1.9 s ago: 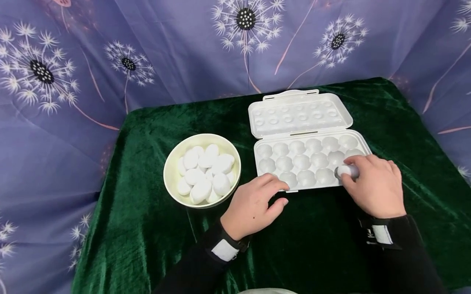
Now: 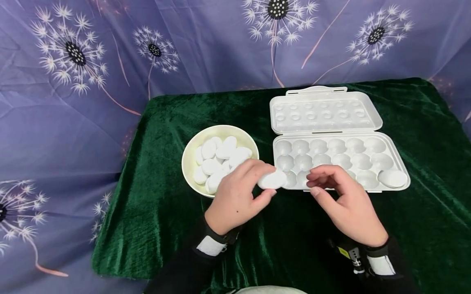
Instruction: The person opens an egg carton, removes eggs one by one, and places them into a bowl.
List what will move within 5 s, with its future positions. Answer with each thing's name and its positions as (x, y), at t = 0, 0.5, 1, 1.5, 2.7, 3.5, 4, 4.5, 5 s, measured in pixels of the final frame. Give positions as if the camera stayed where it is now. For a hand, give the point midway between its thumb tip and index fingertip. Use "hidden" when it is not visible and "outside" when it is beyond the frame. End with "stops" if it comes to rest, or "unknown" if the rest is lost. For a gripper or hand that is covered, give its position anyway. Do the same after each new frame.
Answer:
white egg: (272, 180) (234, 165) (224, 163) (228, 167) stops
white egg: (393, 178) (393, 178) (393, 178) (393, 178) (393, 180) (397, 170) (322, 177) (275, 189) (267, 191)
left hand: (276, 181) (236, 165) (228, 162) (228, 164) (283, 192) (274, 191) (276, 189) (276, 192) (272, 190)
right hand: (314, 181) (328, 177) (330, 179) (342, 180) (391, 178) (397, 166) (326, 173) (281, 185) (277, 188)

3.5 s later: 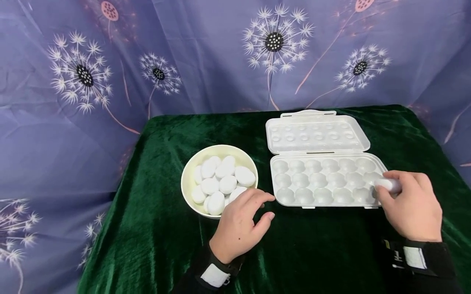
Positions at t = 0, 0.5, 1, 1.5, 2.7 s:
white egg: (387, 186) (320, 192) (278, 204) (270, 206) (215, 177)
left hand: (275, 207) (277, 204) (278, 207) (274, 205) (219, 176)
right hand: (387, 183) (324, 189) (283, 200) (279, 203) (286, 198)

